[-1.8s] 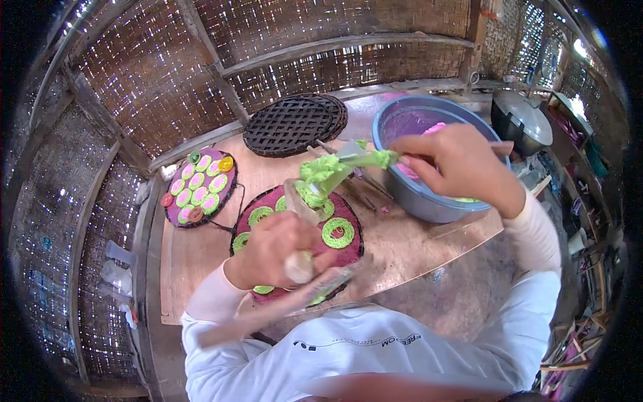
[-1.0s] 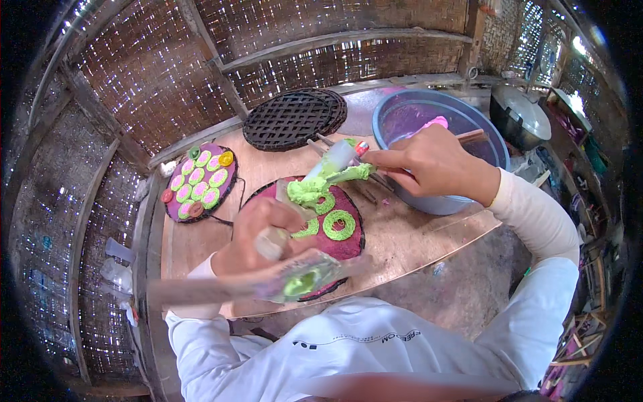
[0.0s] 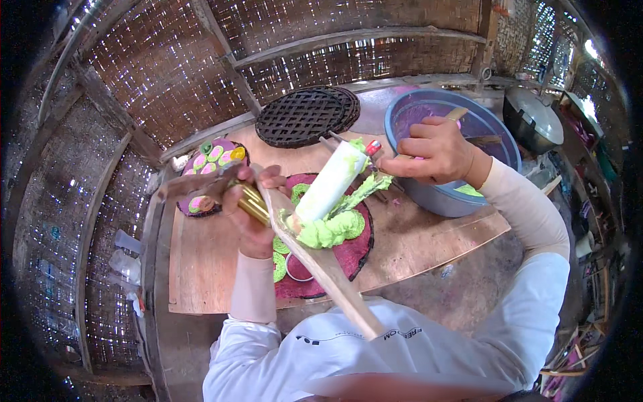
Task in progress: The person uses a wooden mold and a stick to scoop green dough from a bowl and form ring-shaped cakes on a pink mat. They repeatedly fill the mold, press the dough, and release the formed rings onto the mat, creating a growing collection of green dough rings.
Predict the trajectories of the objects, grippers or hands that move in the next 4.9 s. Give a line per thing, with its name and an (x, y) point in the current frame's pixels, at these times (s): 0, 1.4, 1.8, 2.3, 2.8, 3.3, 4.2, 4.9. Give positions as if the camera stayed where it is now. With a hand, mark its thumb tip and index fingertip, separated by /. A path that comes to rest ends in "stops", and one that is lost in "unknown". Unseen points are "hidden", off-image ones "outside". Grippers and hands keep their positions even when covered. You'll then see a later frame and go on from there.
wooden mold with brass nozzle: (236, 189) (319, 167) (281, 157) (259, 153) (251, 184) (263, 229) (264, 248) (276, 260)
wooden plunger with white cylinder: (306, 231) (288, 132) (266, 132) (276, 127) (326, 225) (346, 194) (274, 220) (287, 242)
wooden dough stick: (397, 166) (434, 190) (384, 171) (446, 169) (489, 194) stops
left hand: (236, 192)/(243, 180) (325, 171)/(317, 154) (306, 154)/(288, 148) (285, 154)/(266, 141) (258, 186)/(265, 169) (302, 234)/(289, 216) (202, 231)/(214, 189) (209, 235)/(223, 238)
right hand: (407, 167)/(384, 166) (366, 191)/(365, 175) (395, 188)/(396, 176) (457, 184)/(458, 179) (348, 186)/(290, 218) (345, 207)/(346, 158) (326, 229)/(325, 244) (329, 242)/(347, 245)

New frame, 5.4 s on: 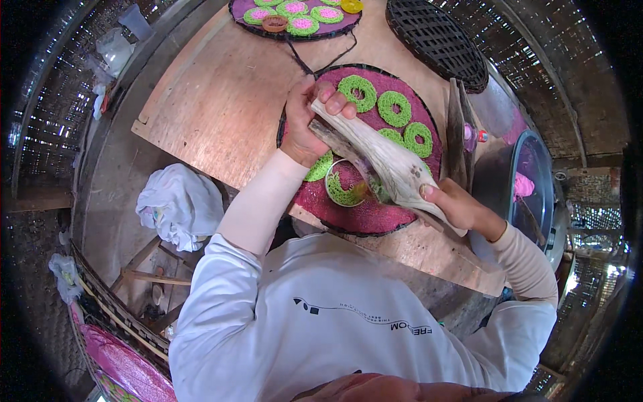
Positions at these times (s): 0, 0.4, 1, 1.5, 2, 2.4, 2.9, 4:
wooden mold with brass nozzle: (364, 176) (347, 168) (368, 171) (319, 133) (288, 133) (300, 134) (387, 161) (389, 185)
wooden plunger with white cylinder: (390, 166) (367, 153) (392, 155) (314, 94) (287, 98) (297, 97) (416, 139) (410, 181)
white plastic ring: (347, 183) (347, 183) (347, 183) (349, 182) (347, 183) (391, 206) (388, 201) (388, 201)
left hand: (301, 76)/(315, 101) (277, 58)/(288, 88) (289, 86)/(323, 71) (332, 138)/(320, 102) (303, 149)/(293, 112) (313, 142)/(305, 114) (416, 181)/(420, 135) (358, 86)/(358, 116)
right hand: (420, 190)/(420, 212) (397, 182)/(409, 194) (426, 192)/(423, 203) (361, 196)/(372, 156) (347, 206)/(364, 156) (395, 229)/(401, 176) (474, 220)/(444, 186) (427, 214)/(424, 229)

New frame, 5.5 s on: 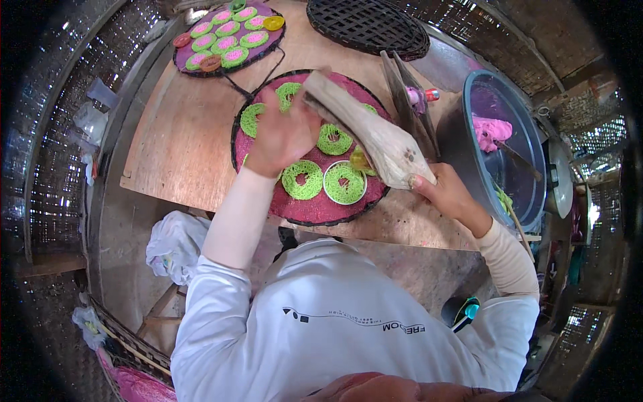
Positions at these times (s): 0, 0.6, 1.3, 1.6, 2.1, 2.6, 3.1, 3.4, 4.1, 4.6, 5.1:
wooden mold with brass nozzle: (360, 156) (257, 143) (257, 139) (264, 136) (287, 80) (334, 85) (355, 94) (372, 101) (389, 113) (404, 118) (460, 139)
wooden plunger with white cylinder: (382, 141) (248, 112) (247, 110) (251, 105) (212, 31) (284, 30) (310, 34) (333, 40) (359, 45) (382, 50) (459, 66)
white plastic ring: (345, 183) (344, 182) (344, 184) (380, 166) (420, 197) stops
left hand: (292, 100)/(335, 80) (269, 138)/(261, 119) (267, 134)/(258, 114) (270, 128)/(266, 118) (269, 46)/(281, 55) (325, 50)/(328, 63) (350, 55)/(351, 70) (368, 64)/(369, 80) (391, 76)/(387, 93) (409, 84)/(406, 97) (471, 108)/(467, 118)
right hand: (407, 181)/(418, 190) (350, 206)/(347, 155) (346, 208)/(347, 153) (379, 197)/(393, 141) (373, 162)/(381, 125) (365, 173)/(384, 135) (376, 172)/(392, 141) (387, 179)/(403, 149) (395, 186)/(406, 160) (408, 187)/(421, 163) (446, 207)/(468, 187)

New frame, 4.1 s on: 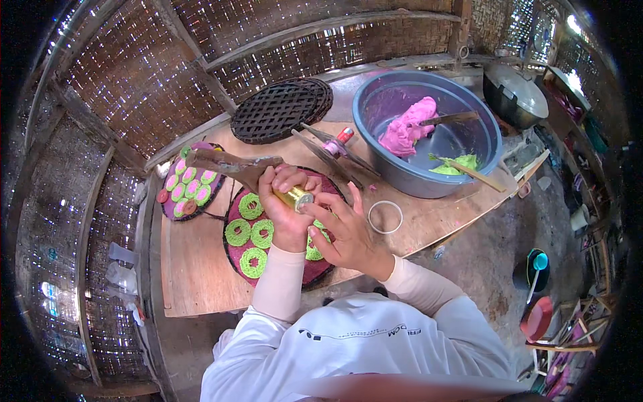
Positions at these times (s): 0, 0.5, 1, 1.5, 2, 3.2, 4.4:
wooden mold with brass nozzle: (281, 189) (294, 184) (336, 167) (398, 171) (417, 177) (347, 173) (442, 243)
wooden plunger with white cylinder: (236, 165) (251, 157) (291, 128) (372, 111) (385, 126) (426, 213) (472, 312)
left hand: (267, 167)/(272, 178) (282, 161)/(286, 171) (326, 142)/(328, 151) (407, 138)/(400, 155) (421, 154)/(432, 147) (421, 196)/(427, 180) (430, 271)/(455, 258)
right hand: (314, 230)/(305, 210) (324, 225)/(318, 205) (363, 219)/(364, 194) (422, 236)/(434, 220) (475, 247)/(479, 243) (461, 263)/(444, 241) (508, 262)/(549, 231)

